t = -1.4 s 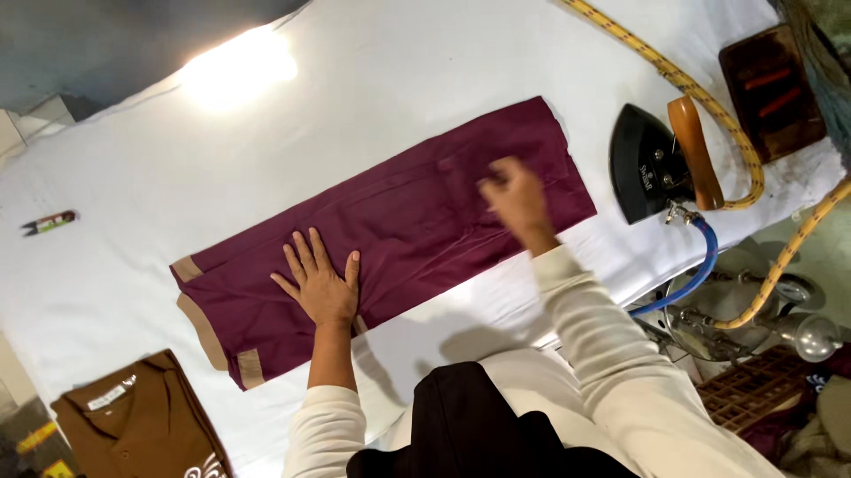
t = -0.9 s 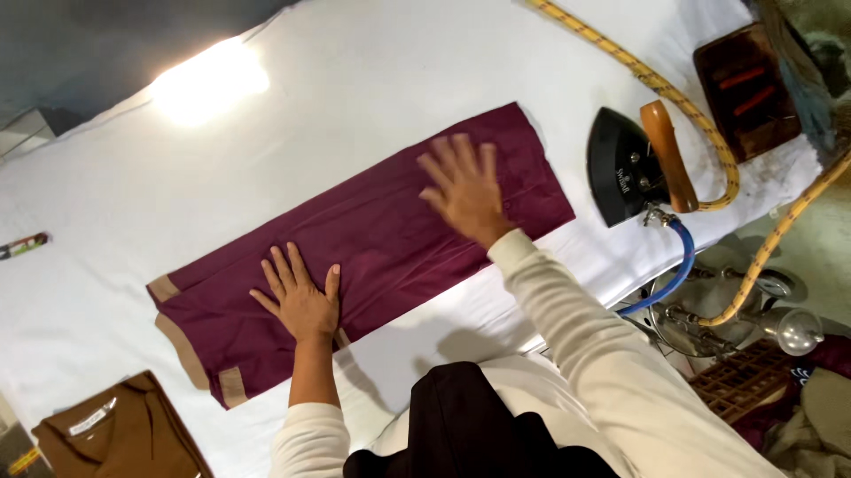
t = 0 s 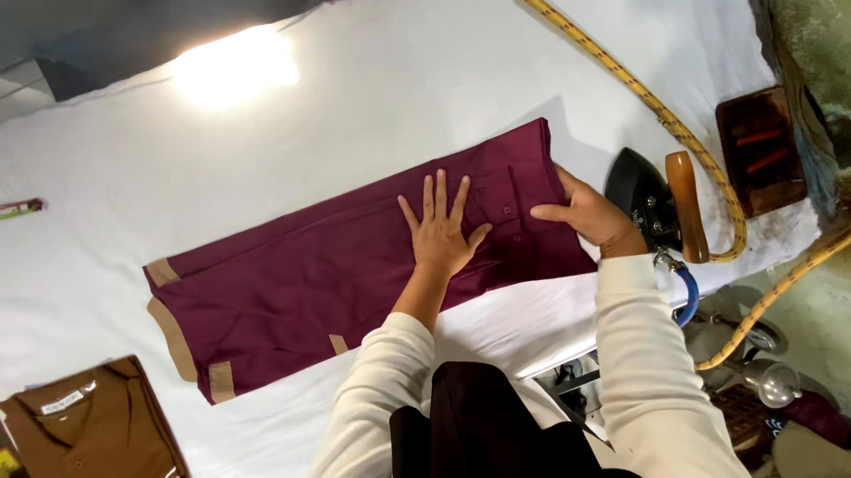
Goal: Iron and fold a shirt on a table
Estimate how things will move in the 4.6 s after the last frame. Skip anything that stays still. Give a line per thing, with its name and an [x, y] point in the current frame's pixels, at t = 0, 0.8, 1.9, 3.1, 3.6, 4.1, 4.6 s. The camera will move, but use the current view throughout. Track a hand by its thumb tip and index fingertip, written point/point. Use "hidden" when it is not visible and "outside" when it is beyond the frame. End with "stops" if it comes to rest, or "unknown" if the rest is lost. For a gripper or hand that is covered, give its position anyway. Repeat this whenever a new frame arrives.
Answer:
maroon shirt with tan collar: [376, 262] [321, 281] [327, 280] [228, 311] [216, 311] [226, 321] [257, 306]
left hand: [490, 224]/[465, 175] [411, 236]/[394, 211] [441, 270]/[423, 233] [205, 373]/[220, 341] [192, 376]/[208, 344] [189, 408]/[106, 413] [231, 307]/[177, 282]
right hand: [531, 214]/[529, 157] [428, 142]/[416, 150] [492, 281]/[499, 255] [261, 326]/[241, 287] [247, 331]/[226, 301] [250, 321]/[229, 290] [251, 193]/[279, 204]

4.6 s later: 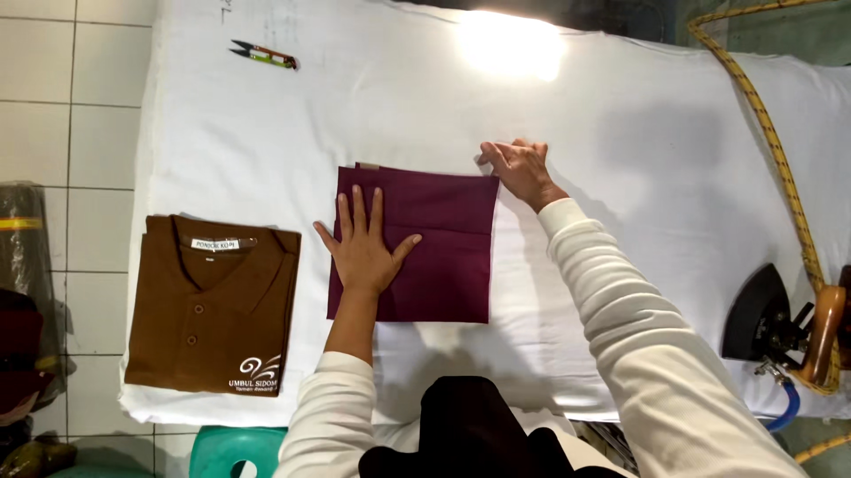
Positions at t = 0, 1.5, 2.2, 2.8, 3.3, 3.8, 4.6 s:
maroon shirt with tan collar: [414, 244] [550, 326] [534, 323] [154, 373] [191, 310] [180, 311] hidden
left hand: [419, 234]/[380, 189] [475, 265]/[507, 270] [462, 298]/[457, 288] [44, 328]/[39, 317] [90, 262]/[63, 243] [158, 295]/[168, 269] unknown
right hand: [478, 147]/[478, 167] [556, 395]/[551, 390] [588, 289]/[590, 259] [258, 316]/[259, 308] [270, 250]/[272, 219] [197, 286]/[188, 284] [632, 404]/[631, 396]

